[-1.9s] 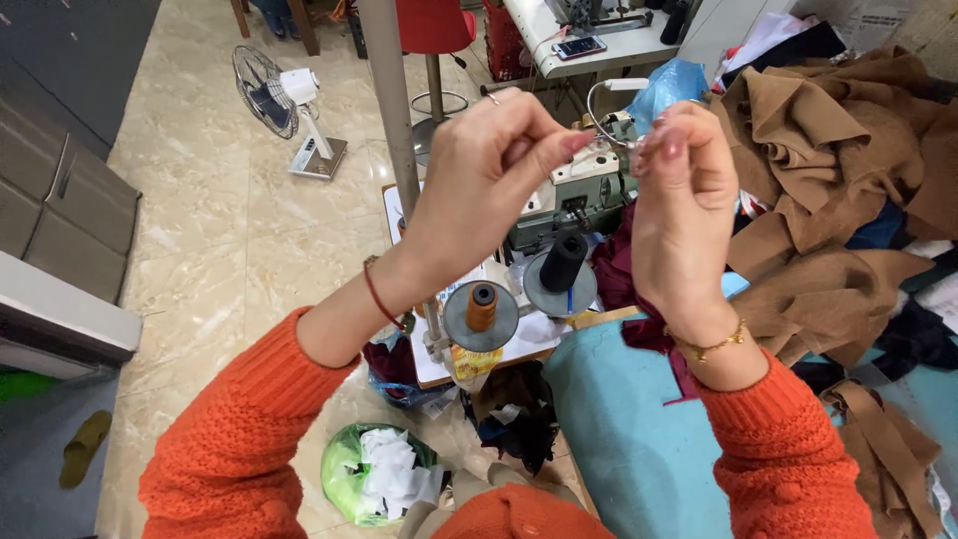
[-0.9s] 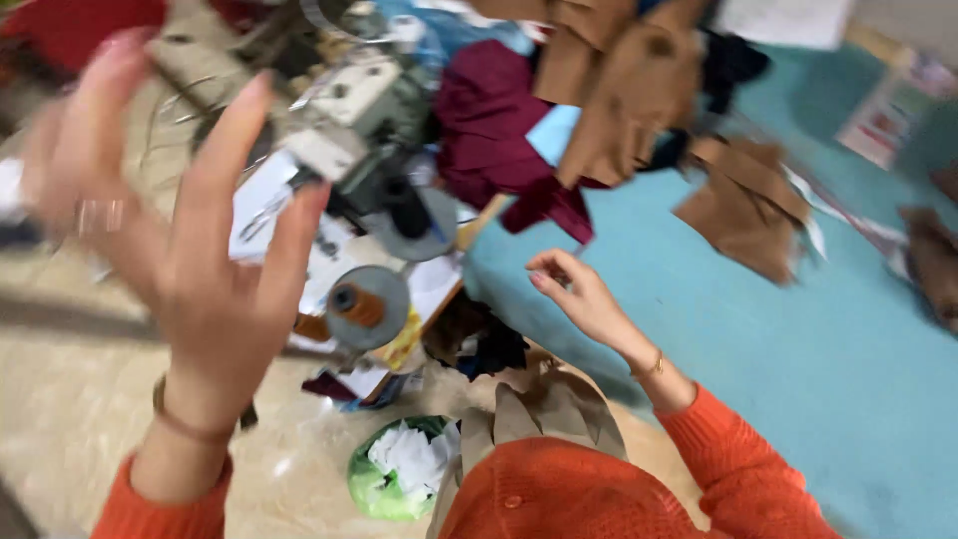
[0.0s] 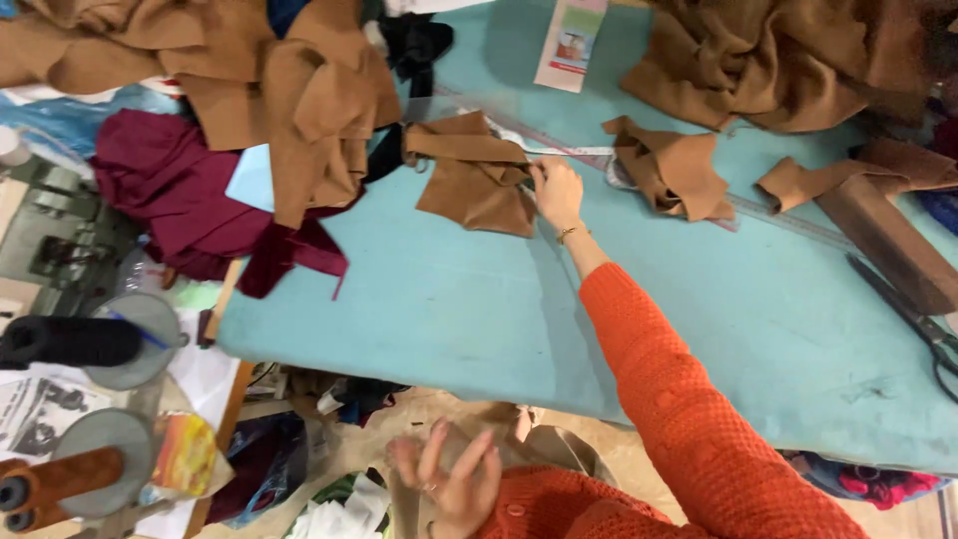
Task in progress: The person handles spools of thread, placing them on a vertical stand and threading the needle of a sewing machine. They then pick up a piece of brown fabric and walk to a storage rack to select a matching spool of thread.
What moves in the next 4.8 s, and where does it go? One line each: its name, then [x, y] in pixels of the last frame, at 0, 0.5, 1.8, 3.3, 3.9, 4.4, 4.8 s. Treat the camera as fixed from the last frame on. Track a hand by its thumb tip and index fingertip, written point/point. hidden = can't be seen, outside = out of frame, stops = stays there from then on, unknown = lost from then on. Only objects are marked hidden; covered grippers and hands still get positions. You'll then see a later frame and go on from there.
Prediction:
long brown fabric piece: [476, 174] [644, 316] [672, 373] hidden hidden hidden hidden
small brown fabric swatch: [678, 168] [678, 168] [678, 173] outside outside outside outside
left hand: [488, 438]/[485, 436] [597, 371]/[580, 321] [673, 204]/[676, 210] outside outside outside outside
right hand: [535, 167]/[531, 167] [786, 345]/[760, 317] [824, 530]/[813, 502] outside outside outside outside

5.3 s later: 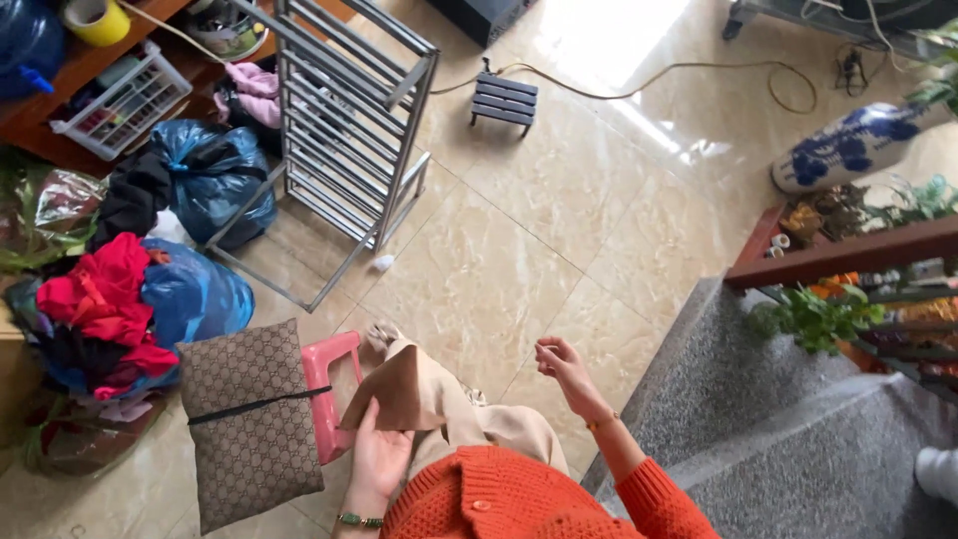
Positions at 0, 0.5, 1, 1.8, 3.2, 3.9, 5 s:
small brown fabric swatch: [392, 392] [261, 310] [154, 285] [80, 189] [159, 181] [167, 167] [170, 171]
white plastic basket of thread spools: [123, 105] [123, 105] [123, 105] [123, 105] [143, 107] [149, 116] [149, 116]
light blue thread spool: hidden hidden hidden hidden [188, 118] [204, 136] [179, 162]
left hand: [375, 397]/[394, 385] [227, 322]/[256, 306] [131, 300]/[167, 279] [64, 195]/[102, 182] [159, 191]/[160, 182] [169, 175]/[171, 164] [170, 180]/[173, 172]
right hand: [539, 349]/[536, 345] [400, 271]/[407, 276] [324, 169]/[340, 179] [202, 141]/[206, 139] [212, 150]/[202, 146] [220, 142]/[211, 117] [223, 139]/[217, 139]

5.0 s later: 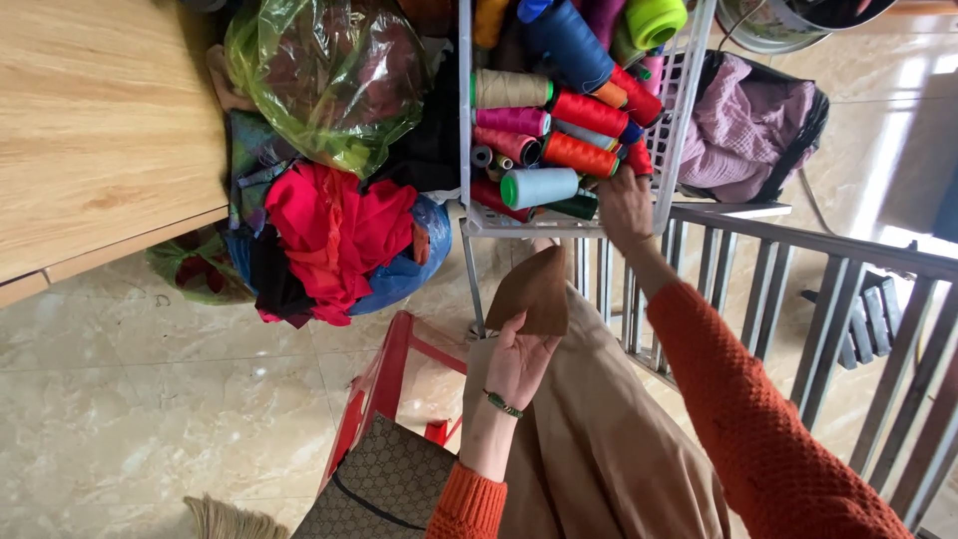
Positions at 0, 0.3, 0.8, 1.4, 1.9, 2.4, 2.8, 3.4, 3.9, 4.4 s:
small brown fabric swatch: [533, 292] [535, 272] [538, 266] [568, 275] [607, 313] [650, 428] outside outside outside outside
small brown thread spool: hidden hidden [597, 245] [594, 308] [600, 362] [669, 526] outside outside outside outside
left hand: [523, 313]/[534, 296] [523, 297]/[537, 280] [530, 285]/[545, 269] [591, 320]/[575, 276] [600, 370]/[593, 327] [618, 502]/[635, 446] outside outside outside outside
right hand: [603, 185]/[598, 176] [604, 175]/[598, 166] [622, 253]/[617, 231] [595, 345]/[630, 302] [622, 398]/[643, 362] outside outside outside outside outside

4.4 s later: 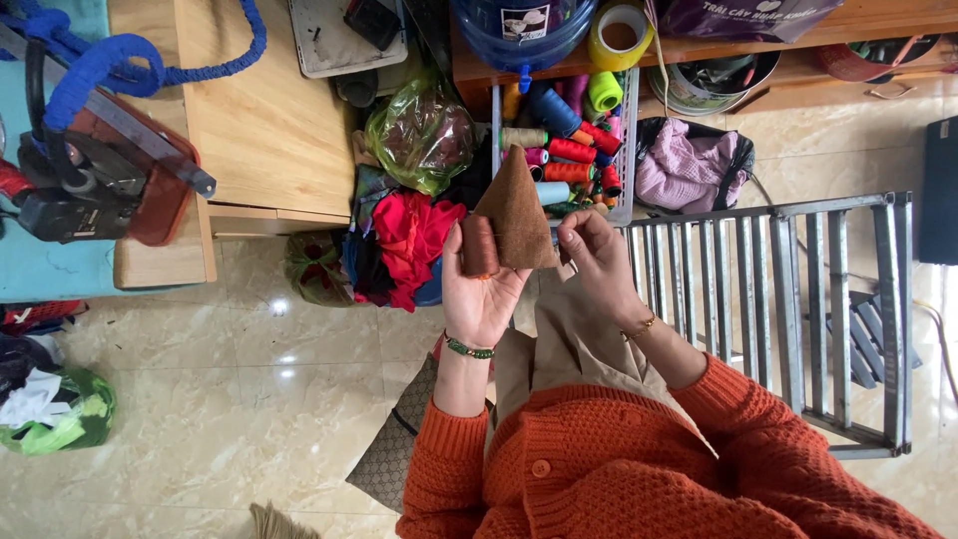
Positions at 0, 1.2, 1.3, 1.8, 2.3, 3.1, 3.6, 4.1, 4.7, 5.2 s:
small brown fabric swatch: [518, 213] [509, 267] [512, 265] [530, 199] [538, 189] [530, 197] [526, 209] [523, 214] stops
white plastic basket of thread spools: [563, 145] [563, 145] [563, 145] [563, 145] [563, 145] [568, 164] [571, 165] [570, 182] [574, 185] [564, 164]
small brown thread spool: [479, 246] [503, 289] [505, 284] [528, 217] [537, 205] [525, 213] [518, 226] [516, 231] stops
dark blue thread cone: [554, 112] [554, 112] [554, 112] [554, 112] [554, 112] [554, 112] [554, 112] [554, 112] [554, 112] [549, 148]
left hand: [457, 223]/[485, 214] [491, 276]/[494, 281] [491, 271]/[494, 275] [520, 207]/[524, 204] [529, 199]/[533, 194] [517, 204]/[518, 199] [509, 217]/[512, 213] [508, 223]/[510, 218] [499, 229]/[503, 226] [508, 230]/[511, 226]
right hand: [563, 229]/[560, 232] [576, 252]/[576, 251] [580, 251]/[584, 246] [579, 225]/[575, 229] [582, 224]/[576, 226] [577, 222]/[572, 229] [579, 245]/[578, 247] [590, 256]/[590, 259] [591, 267]/[595, 274] [548, 169]/[567, 151]

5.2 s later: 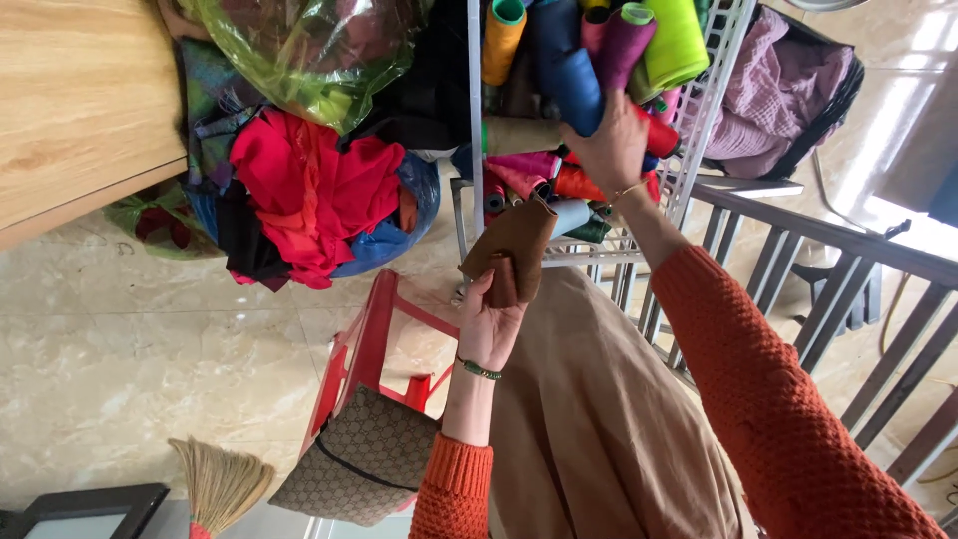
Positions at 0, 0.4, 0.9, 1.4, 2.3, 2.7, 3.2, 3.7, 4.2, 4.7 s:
small brown fabric swatch: [513, 244] [512, 244] [530, 246] [521, 248] [533, 266] [536, 273] [579, 242] [600, 183] [541, 194] [531, 210]
small brown thread spool: [501, 280] [502, 278] [515, 279] [507, 284] [518, 298] [521, 306] [561, 273] [580, 218] [521, 223] [516, 237]
neon yellow-green thread cone: [674, 42] [672, 21] [619, 113] [586, 179] [640, 36] stops
dark blue thread cone: [573, 90] [528, 65] stops
purple thread cone: [624, 46] [624, 46] [624, 46] [624, 46] [624, 46] [624, 46] [624, 46] [624, 46] [575, 91] [565, 117]
olive green thread spool: hidden hidden [642, 74] [642, 74] [642, 74] [642, 74] [642, 74] [649, 73] [639, 85] [607, 174]
red thread spool: [630, 99] [630, 99] [630, 99] [630, 99] [603, 168] [606, 193] [626, 202] [626, 202] [626, 202] [614, 187]
left hand: [492, 274]/[495, 249] [491, 271]/[496, 249] [508, 272]/[513, 247] [500, 272]/[504, 251] [511, 292]/[513, 270] [514, 293]/[521, 272] [556, 262]/[564, 239] [580, 210]/[581, 188] [516, 213]/[519, 194] [509, 220]/[512, 209]
right hand: [561, 124]/[601, 92] [640, 31]/outside [596, 137]/[619, 78] [571, 188]/[588, 171] [591, 176]/[624, 141] [606, 217]/[618, 196] [644, 120]/[666, 103] [646, 90]/[638, 91] [594, 125]/[600, 128] [589, 220]/[593, 213]

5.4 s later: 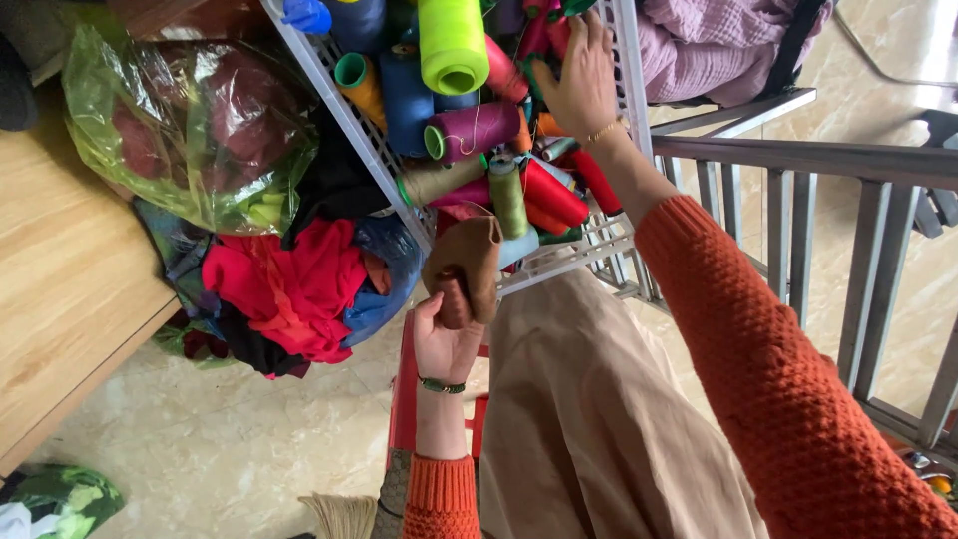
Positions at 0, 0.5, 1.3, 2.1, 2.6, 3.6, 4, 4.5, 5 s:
small brown fabric swatch: [465, 262] [477, 266] [474, 279] [454, 300] [448, 314] [432, 330] stops
small brown thread spool: [454, 299] [464, 304] [461, 316] [447, 338] [445, 353] [432, 368] stops
neon yellow-green thread cone: [452, 43] [452, 43] [452, 43] [384, 109] [447, 86] [321, 182] stops
beige thread spool: [442, 180] [442, 180] [442, 180] [442, 180] [442, 180] [442, 180] [409, 186] [414, 157] hidden
magenta thread spool: [463, 195] [463, 195] [463, 195] [463, 195] [463, 195] [463, 195] [463, 195] [444, 158] [480, 84]
red thread spool: [552, 193] [552, 193] [532, 188] [481, 181] [430, 173] [430, 173] [430, 173] [430, 173] hidden
left hand: [440, 294]/[451, 265] [449, 299]/[459, 271] [449, 312]/[450, 278] [435, 336]/[441, 309] [434, 352]/[437, 327] [418, 369]/[422, 336] [421, 367]/[422, 341] [419, 369]/[417, 348] [419, 366]/[424, 331]
right hand: [535, 59]/[567, 17] [518, 80]/[543, 76] [524, 215]/[528, 156] [447, 95]/[435, 29] [492, 45]/outside [482, 127]/[471, 114] [429, 206]/[379, 200] [419, 152]/[389, 162] [423, 51]/[430, 76]

